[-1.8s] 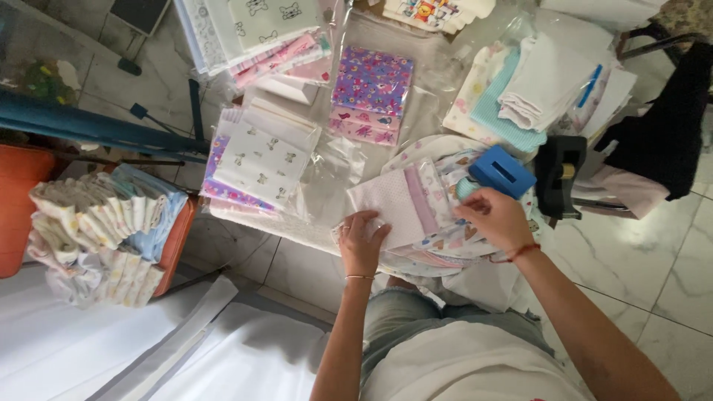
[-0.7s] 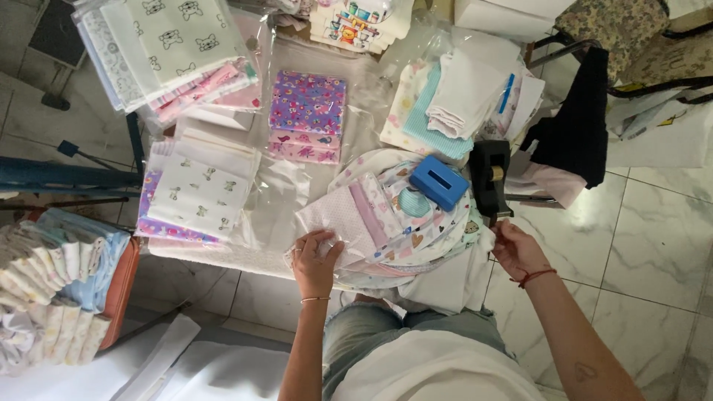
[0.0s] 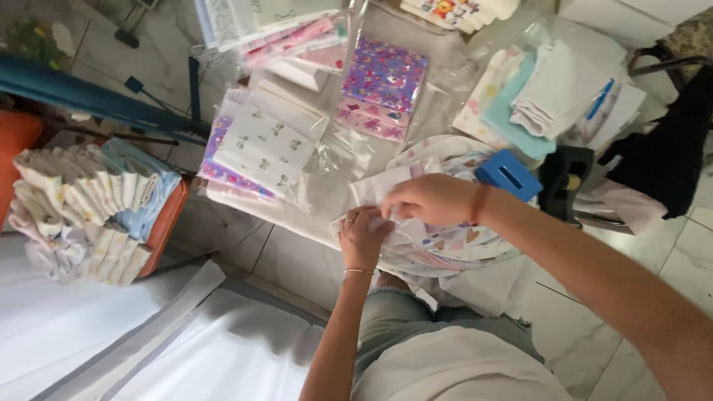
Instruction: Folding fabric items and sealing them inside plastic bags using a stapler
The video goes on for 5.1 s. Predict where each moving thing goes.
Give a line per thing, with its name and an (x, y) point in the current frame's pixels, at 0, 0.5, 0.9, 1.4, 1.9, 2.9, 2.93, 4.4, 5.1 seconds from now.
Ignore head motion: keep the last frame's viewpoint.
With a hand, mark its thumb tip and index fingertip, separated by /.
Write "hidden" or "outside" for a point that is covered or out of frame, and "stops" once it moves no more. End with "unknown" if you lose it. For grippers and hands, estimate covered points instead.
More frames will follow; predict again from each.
bagged pale pink cloths: (390, 189) (390, 210) (398, 204) (401, 204) (443, 266) (439, 244) (439, 244) (451, 220) outside
blue stapler-like punch: (508, 176) (508, 176) (509, 179) (510, 182) (554, 178) (472, 204) (472, 204) (517, 179) (517, 179)
left hand: (390, 225)/(380, 216) (391, 224)/(381, 215) (417, 250)/(411, 243) (405, 243)/(405, 246) (427, 244)/(428, 240) (440, 203)/(436, 194) (440, 203)/(436, 194) (456, 191)/(447, 165) (396, 243)/(393, 224)
right hand: (401, 217)/(391, 210) (407, 208)/(399, 190) (454, 173)/(463, 161) (509, 190)/(545, 204) (573, 190)/(595, 189) (467, 214)/(464, 181) (467, 215)/(463, 181) (471, 210)/(478, 197) outside

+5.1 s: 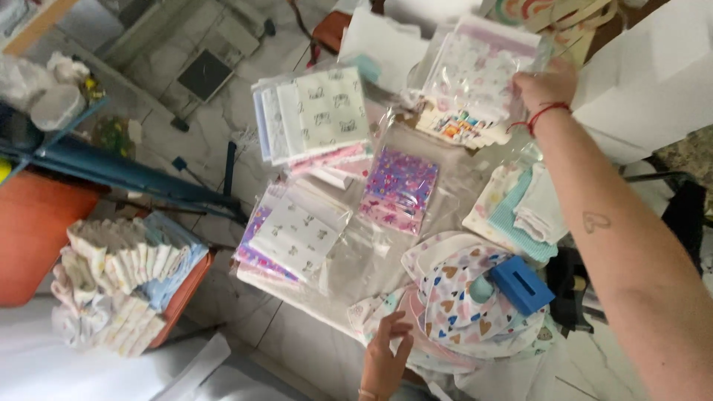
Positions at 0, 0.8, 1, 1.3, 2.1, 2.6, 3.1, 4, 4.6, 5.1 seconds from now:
bagged purple and pink cloths: (399, 189) (394, 184) (400, 187) (401, 179) (430, 368) (404, 244) (405, 273) stops
left hand: (409, 334)/(405, 314) (416, 336)/(422, 328) (411, 343)/(417, 334) (420, 359)/(426, 345) (400, 319)/(387, 290) (362, 310)/(362, 315) (363, 320)/(365, 324) (377, 322)/(351, 291) (425, 343)/(423, 303) (423, 346)/(424, 306)
right hand: (515, 84)/(548, 59) (422, 207)/(422, 208) (418, 214)/(422, 226) (414, 202)/(426, 214) (452, 326)/(460, 327) (457, 305)/(450, 303) (457, 316)/(451, 309) (450, 300)/(452, 306) (600, 325)/(605, 321) (586, 314)/(588, 318)

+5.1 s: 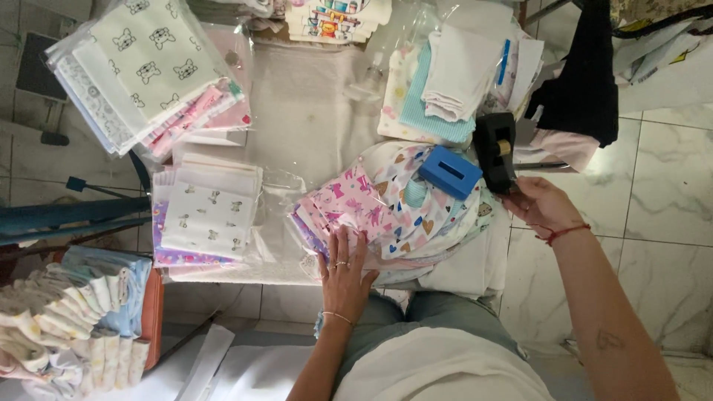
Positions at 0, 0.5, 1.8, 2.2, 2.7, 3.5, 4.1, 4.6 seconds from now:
bagged purple and pink cloths: (340, 212) (344, 211) (342, 215) (339, 210) (390, 284) (403, 246) (404, 247) (400, 259)
blue stapler-like punch: (450, 173) (450, 173) (450, 173) (450, 173) (450, 173) (431, 183) (413, 203) (425, 213)
left hand: (378, 272)/(364, 235) (377, 273)/(364, 235) (368, 270)/(353, 236) (342, 254)/(338, 253) (354, 276)/(348, 258) (391, 217)/(387, 209) (392, 216)/(389, 209) (394, 222)/(391, 217)
right hand: (517, 178)/(520, 181) (515, 193)/(513, 201) (341, 187)/(336, 180) (380, 250)/(363, 228) (427, 249)/(420, 248) (426, 199)/(440, 167) (411, 220)/(396, 187) (413, 221)/(411, 198)

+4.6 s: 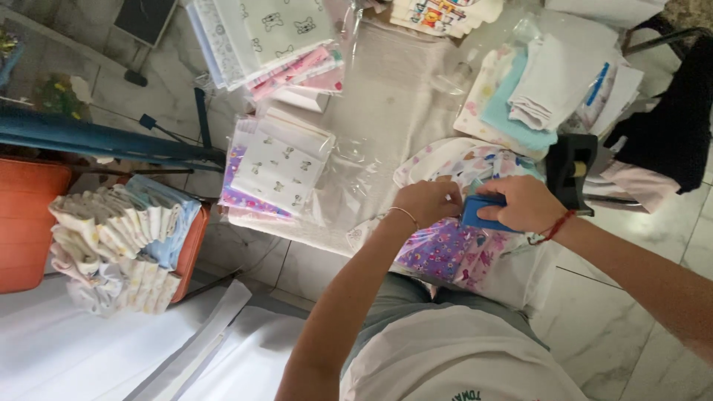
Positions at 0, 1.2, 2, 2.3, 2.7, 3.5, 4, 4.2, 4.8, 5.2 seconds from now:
bagged purple and pink cloths: (448, 252) (426, 137) (401, 87) stops
bagged white printed and striped cloths: (284, 163) (284, 163) (295, 161) (328, 168) (409, 169) (440, 212) stops
blue stapler-like punch: (487, 212) (518, 174) stops
left hand: (460, 210)/(456, 206) (324, 207)/(329, 196) (334, 209)/(321, 210) (362, 208)/(358, 200) (374, 181)/(340, 129) (405, 264)/(399, 268) (408, 252)/(394, 250) (409, 242)/(393, 238) (394, 221)/(391, 221) (442, 240)/(447, 235)
right hand: (476, 215)/(477, 194) (444, 122)/(451, 126) (364, 248)/(361, 251) (345, 232)/(354, 193) (442, 149)/(434, 151) (496, 241)/(495, 243) (494, 235)/(498, 246) (495, 237)/(497, 246) (493, 227)/(497, 243) (490, 221)/(497, 246)

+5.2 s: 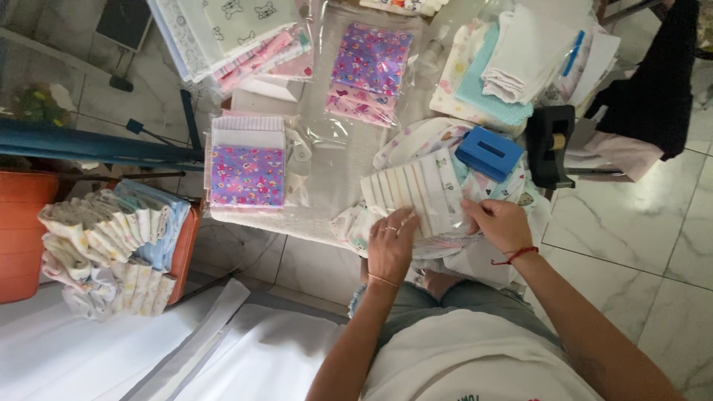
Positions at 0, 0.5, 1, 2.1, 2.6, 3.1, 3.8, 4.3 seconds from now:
bagged white printed and striped cloths: (414, 198) (419, 197) (418, 192) (405, 208) (405, 198) (393, 188) stops
left hand: (414, 224)/(418, 218) (421, 235)/(422, 210) (424, 237)/(423, 209) (418, 236)/(415, 211) (415, 237)/(414, 212) (397, 214)/(396, 200) (454, 239)/(460, 228) (426, 228)/(424, 239)
right hand: (460, 202)/(470, 227) (584, 180)/(594, 175) (580, 189)/(572, 201) (396, 224)/(384, 203) (415, 189)/(398, 160) (431, 161)/(423, 179) (478, 189)/(454, 216) (447, 234)/(452, 220)

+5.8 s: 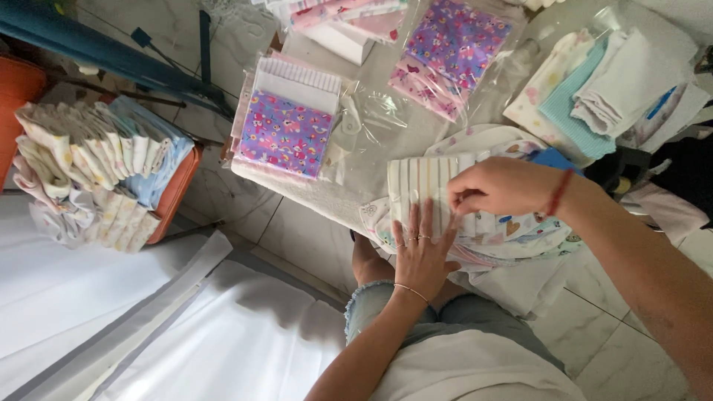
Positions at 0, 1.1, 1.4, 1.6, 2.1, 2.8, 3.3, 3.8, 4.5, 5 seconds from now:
bagged white printed and striped cloths: (437, 192) (438, 198) (436, 196) (436, 196) (439, 193) (494, 263) (491, 244) (503, 251) (512, 256) (513, 250)
blue stapler-like punch: (554, 162) (554, 162) (554, 162) (554, 162) (554, 162) (554, 162) (551, 180) (565, 208) (562, 225) (584, 200)
left hand: (458, 271)/(457, 219) (451, 272)/(457, 214) (450, 271)/(456, 214) (449, 270)/(454, 211) (434, 237)/(430, 234) (473, 230)/(483, 211) (498, 211)/(489, 201) (519, 216)/(514, 207) (533, 220)/(527, 211) (524, 218)/(516, 211)
right hand: (456, 212)/(462, 209) (434, 188)/(439, 181) (441, 194)/(441, 180) (436, 179)/(441, 146) (472, 252)/(471, 230) (565, 239)/(560, 232) (553, 183)/(574, 180) (576, 222)/(573, 165) (564, 230)/(561, 204) (603, 187)/(601, 175)

